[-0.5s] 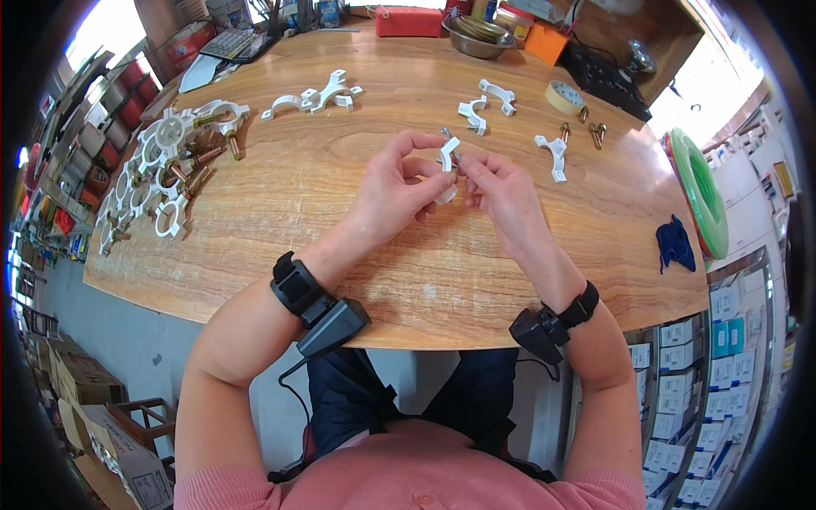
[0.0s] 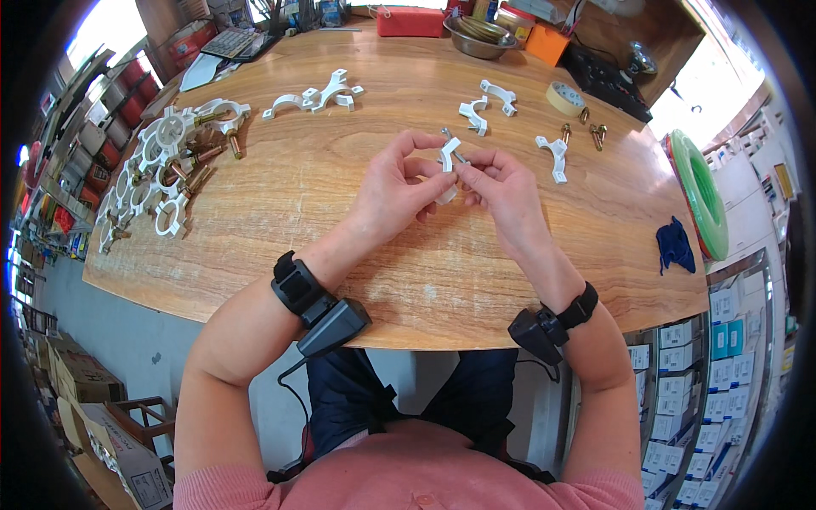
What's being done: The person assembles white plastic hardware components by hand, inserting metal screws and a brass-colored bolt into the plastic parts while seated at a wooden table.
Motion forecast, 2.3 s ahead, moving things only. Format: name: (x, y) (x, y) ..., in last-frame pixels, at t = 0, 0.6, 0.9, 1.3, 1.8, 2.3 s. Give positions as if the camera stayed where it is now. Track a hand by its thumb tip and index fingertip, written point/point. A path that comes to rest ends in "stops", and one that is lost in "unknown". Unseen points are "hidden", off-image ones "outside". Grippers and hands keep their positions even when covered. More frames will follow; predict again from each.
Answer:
white plastic half clamp: (447, 168) (429, 185) (428, 189) (436, 183) (409, 177) (402, 172)
small silver screw: (460, 158) (500, 170) (498, 156) (470, 138) stops
small silver screw: hidden hidden hidden (467, 159) (480, 151) (502, 170)
left hand: (453, 177)/(443, 149) (434, 161)/(447, 151) (441, 153)/(451, 155) (439, 154)/(456, 155) (430, 145)/(442, 147) (403, 114)/(427, 128)
right hand: (464, 160)/(458, 164) (501, 183)/(504, 182) (507, 170)/(514, 173) (481, 154)/(469, 165) (495, 151)/(486, 155) (509, 167)/(513, 161)

